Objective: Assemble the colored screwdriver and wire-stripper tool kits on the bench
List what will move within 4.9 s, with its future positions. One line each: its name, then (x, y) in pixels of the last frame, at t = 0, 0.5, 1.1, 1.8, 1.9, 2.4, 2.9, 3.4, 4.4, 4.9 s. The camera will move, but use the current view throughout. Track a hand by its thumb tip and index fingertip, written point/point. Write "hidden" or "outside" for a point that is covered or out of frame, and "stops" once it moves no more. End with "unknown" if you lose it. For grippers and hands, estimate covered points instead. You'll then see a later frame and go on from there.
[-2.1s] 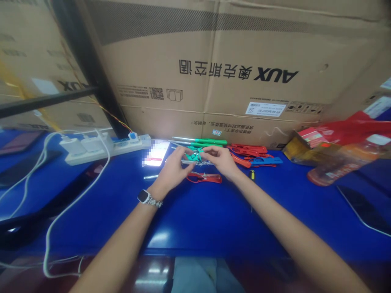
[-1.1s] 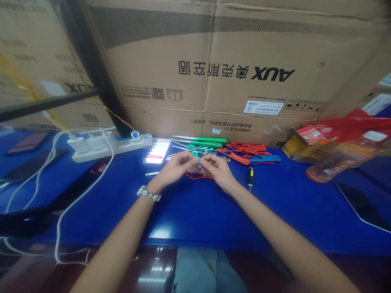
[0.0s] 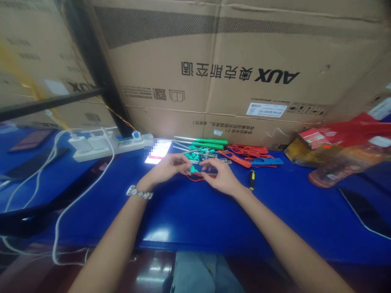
green plastic trigger: (193, 169) (195, 171) (195, 174) (196, 175) (195, 175) (199, 174) (196, 173) (200, 174) stops
left hand: (194, 167)/(191, 167) (193, 171)/(192, 171) (193, 172)/(193, 172) (189, 173)/(190, 176) (190, 172)/(191, 176) (192, 173)/(195, 176) (191, 177)/(193, 177) (198, 180)/(200, 182) (196, 178)/(197, 179) (196, 178)/(197, 180)
right hand: (201, 174)/(199, 168) (203, 180)/(200, 178) (203, 179)/(202, 180) (203, 180)/(203, 179) (204, 180)/(203, 179) (197, 177)/(200, 173) stops

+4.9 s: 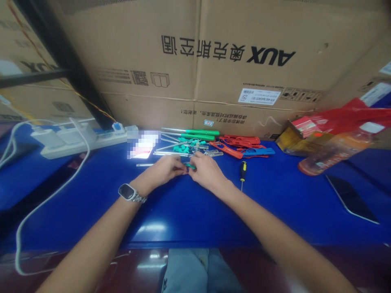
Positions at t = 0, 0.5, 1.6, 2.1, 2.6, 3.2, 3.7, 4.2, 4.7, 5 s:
red handle body with metal tube: (187, 169) (187, 169) (187, 169) (188, 168) (197, 165) (197, 166) (197, 166) (189, 168) (189, 167) (193, 167)
left hand: (186, 172)/(187, 173) (186, 172)/(187, 175) (185, 171)/(186, 170) (185, 171)/(186, 170) (187, 170)/(186, 170) (191, 170)/(186, 175) (186, 170)/(192, 163) (184, 170)/(191, 151) (183, 169)/(189, 160) (182, 168)/(185, 157)
right hand: (191, 168)/(190, 168) (192, 167)/(190, 168) (192, 166)/(189, 168) (191, 166)/(189, 167) (203, 165)/(197, 159) (202, 173)/(196, 166) (201, 174)/(197, 165) (189, 173)/(187, 164) (188, 179)/(186, 165) (202, 165)/(195, 158)

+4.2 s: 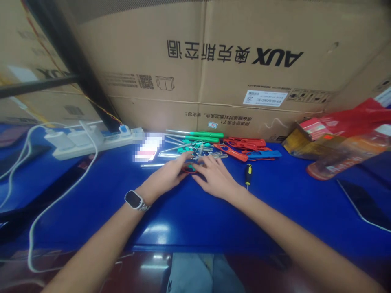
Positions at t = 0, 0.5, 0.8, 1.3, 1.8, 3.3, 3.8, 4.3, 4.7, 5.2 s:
left hand: (188, 172)/(195, 154) (187, 172)/(193, 162) (186, 170)/(189, 159) (186, 165)/(191, 166) (185, 168)/(188, 171) (179, 153)/(182, 154) (187, 158)/(190, 160) (179, 156)/(181, 157) stops
right hand: (194, 176)/(191, 166) (192, 182)/(190, 167) (206, 167)/(199, 161) (201, 173)/(195, 166) (201, 174)/(195, 167) (206, 167)/(201, 161) (207, 153)/(206, 156) (196, 143)/(195, 143) (199, 142)/(196, 137) (206, 148)/(201, 149)

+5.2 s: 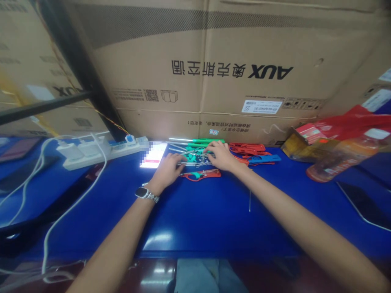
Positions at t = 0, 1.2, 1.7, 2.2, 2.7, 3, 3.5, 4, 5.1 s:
red handle body with metal tube: (202, 174) (202, 174) (202, 174) (194, 177) stops
red handle cover half: (242, 160) (219, 164) (202, 171) (203, 170) (204, 170) (203, 171) (204, 169) (205, 169) (203, 173)
left hand: (184, 163)/(187, 162) (201, 156)/(196, 162) (180, 157)/(178, 164) (185, 177)/(185, 176) (186, 173)/(186, 172) (188, 174)/(183, 175) (189, 181)/(183, 173) (185, 177)/(186, 177) (185, 179)/(187, 173)
right hand: (208, 154)/(204, 155) (218, 165)/(213, 161) (199, 178)/(196, 170) (200, 175)/(200, 167) (200, 176)/(200, 168) (200, 177)/(199, 168) (201, 175)/(199, 167) (201, 173)/(200, 165) (202, 180)/(199, 173)

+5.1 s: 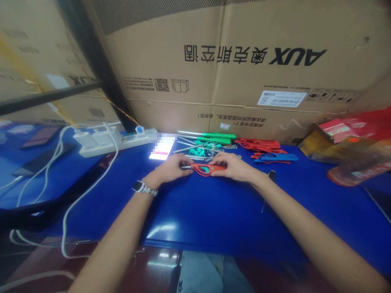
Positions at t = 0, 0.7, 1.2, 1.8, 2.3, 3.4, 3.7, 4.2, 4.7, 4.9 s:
red handle body with metal tube: (206, 170) (207, 171) (208, 175) (209, 157) (212, 170) (200, 160) (199, 160) (198, 163) stops
green plastic trigger: (206, 169) (205, 171) (204, 175) (207, 166) (209, 158) hidden hidden hidden hidden hidden
red handle cover half: (212, 168) (214, 169) (214, 172) (216, 161) (217, 176) (199, 161) (199, 161) (200, 164) stops
small green collar ring: hidden hidden hidden hidden hidden hidden (238, 139) (245, 141) (237, 143) (237, 144)
left hand: (193, 172)/(195, 167) (203, 168)/(198, 169) (203, 170)/(199, 171) (200, 151)/(200, 137) (217, 135)/(219, 146) (206, 158)/(203, 161) (207, 158)/(204, 164) (210, 161)/(205, 169) stops
right hand: (211, 174)/(208, 167) (212, 168)/(210, 168) (208, 175)/(213, 174) (212, 165)/(222, 169) (210, 163)/(216, 174) (220, 147)/(220, 147) (234, 140)/(233, 139) (248, 137)/(246, 139) (240, 142)/(238, 141) (239, 142)/(238, 143)

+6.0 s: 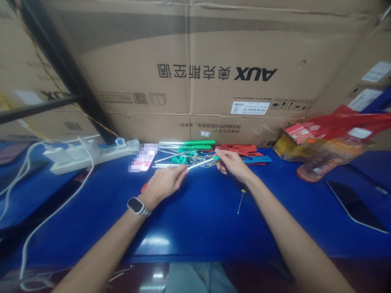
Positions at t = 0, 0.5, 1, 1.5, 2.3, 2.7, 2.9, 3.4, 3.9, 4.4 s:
red handle body with metal tube: (173, 175) (176, 176) (174, 174) (176, 174) (172, 180) (172, 179) (173, 179) (172, 176) (185, 170) (181, 171)
red handle cover half: (145, 187) (147, 189) (144, 186) (148, 187) (150, 190) (149, 191) (150, 189) (149, 186) (151, 187) (153, 189)
small green collar ring: (217, 158) (217, 156) (218, 155) (218, 156) (216, 159) (216, 157) (213, 158) (201, 164) (198, 163) (189, 167)
left hand: (188, 172)/(185, 176) (189, 172)/(184, 177) (188, 171)/(182, 175) (190, 172)/(185, 176) (191, 174)/(187, 176) (193, 173)/(188, 175) (192, 173)/(188, 175) (192, 171)/(189, 173) (193, 173)/(195, 153) (191, 173)/(193, 153)
right hand: (215, 151)/(218, 160) (213, 147)/(217, 158) (219, 144)/(227, 160) (215, 147)/(219, 159) (213, 148)/(220, 162) (217, 146)/(219, 161) (216, 145)/(214, 158) (199, 155)/(197, 166) (190, 160)/(192, 166) (186, 163)/(191, 165)

